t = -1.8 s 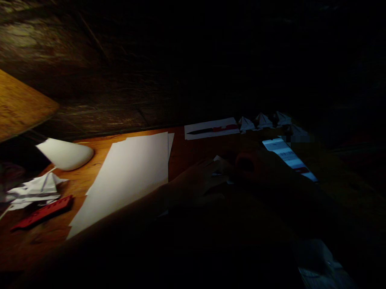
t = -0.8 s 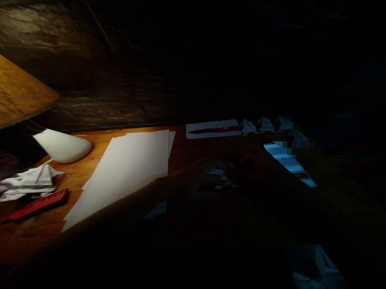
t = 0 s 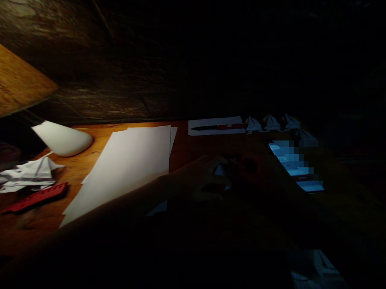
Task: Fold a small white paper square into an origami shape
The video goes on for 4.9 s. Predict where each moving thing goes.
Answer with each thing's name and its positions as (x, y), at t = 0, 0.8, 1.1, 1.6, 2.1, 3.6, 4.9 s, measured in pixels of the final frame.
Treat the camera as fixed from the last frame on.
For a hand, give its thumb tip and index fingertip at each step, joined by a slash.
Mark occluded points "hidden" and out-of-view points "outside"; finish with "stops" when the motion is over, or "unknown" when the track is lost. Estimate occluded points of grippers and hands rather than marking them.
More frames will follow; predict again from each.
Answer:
left hand: (220, 200)/(231, 186) (219, 198)/(230, 185) (219, 199)/(230, 184) (220, 198)/(227, 182) (219, 195)/(227, 182) (223, 196)/(228, 179) (223, 197)/(229, 180)
right hand: (236, 168)/(238, 169) (239, 177)/(235, 175) (239, 176)/(237, 176) (242, 176)/(236, 179) (244, 177)/(234, 179) (243, 174)/(243, 174) (241, 176)/(240, 177)

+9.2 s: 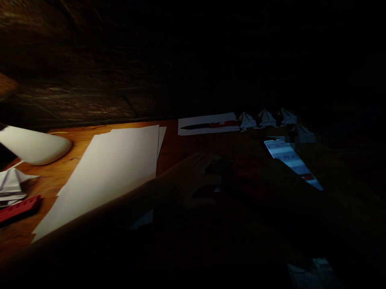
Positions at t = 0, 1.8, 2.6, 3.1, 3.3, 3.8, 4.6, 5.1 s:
small white folded origami paper: (218, 177) (225, 167) (222, 172) (221, 170) (221, 171) (221, 172) (217, 176) (213, 177)
left hand: (215, 203)/(221, 184) (214, 204)/(220, 185) (217, 202)/(232, 169) (218, 199)/(233, 164) (219, 199)/(232, 163) (221, 200)/(231, 161) (218, 193)/(218, 174) (216, 187)/(214, 175)
right hand: (240, 180)/(233, 183) (240, 186)/(235, 189) (237, 195)/(228, 179) (229, 200)/(228, 179) (229, 199)/(226, 178) (226, 203)/(226, 180) (235, 191)/(233, 171) (228, 197)/(229, 174)

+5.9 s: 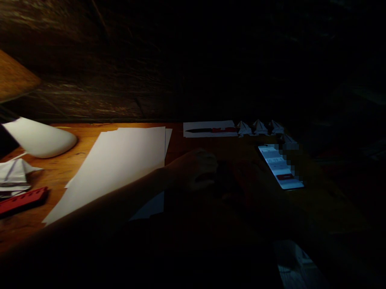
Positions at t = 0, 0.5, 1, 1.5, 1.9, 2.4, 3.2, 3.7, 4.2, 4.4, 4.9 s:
small white folded origami paper: (216, 177) (215, 173) (221, 177) (220, 180) (221, 181) (224, 182) stops
left hand: (214, 183)/(215, 177) (210, 178)/(217, 174) (211, 184)/(219, 187) (209, 186)/(215, 188) (211, 187)/(221, 188) (210, 188)/(217, 188) (210, 189)/(217, 188) (210, 190)/(223, 181) (211, 192)/(223, 186) stops
right hand: (223, 193)/(228, 165) (230, 183)/(228, 173) (240, 187)/(227, 180) (239, 182)/(229, 182) (240, 181)/(229, 180) (238, 175)/(238, 177) (233, 173)/(237, 175) (233, 171)/(238, 175) (233, 172)/(234, 172) (234, 172)/(229, 171) (234, 173)/(229, 174)

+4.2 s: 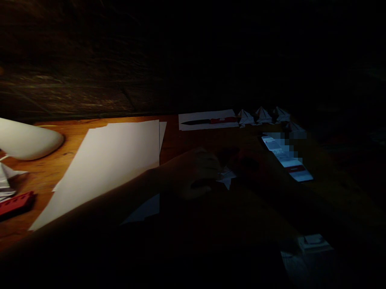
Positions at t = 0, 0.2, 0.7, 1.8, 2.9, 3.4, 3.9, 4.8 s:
left hand: (210, 189)/(223, 182) (212, 189)/(224, 182) (211, 189)/(226, 181) (211, 189)/(222, 183) (223, 178)/(227, 180) (221, 175)/(228, 179) (220, 179)/(228, 179) (220, 178)/(228, 182)

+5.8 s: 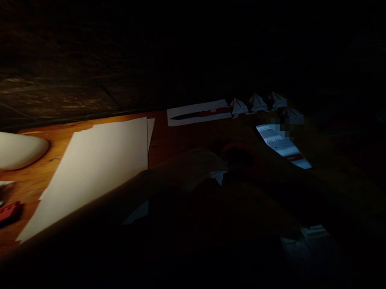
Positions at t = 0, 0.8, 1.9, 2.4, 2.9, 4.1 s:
left hand: (210, 176)/(229, 169) (208, 176)/(231, 174) (207, 177)/(226, 174) (207, 178)/(227, 177) stops
right hand: (229, 168)/(222, 156) (233, 166)/(220, 153) (238, 169)/(221, 157) (238, 199)/(224, 156) (233, 194)/(222, 156) (232, 168)/(220, 156)

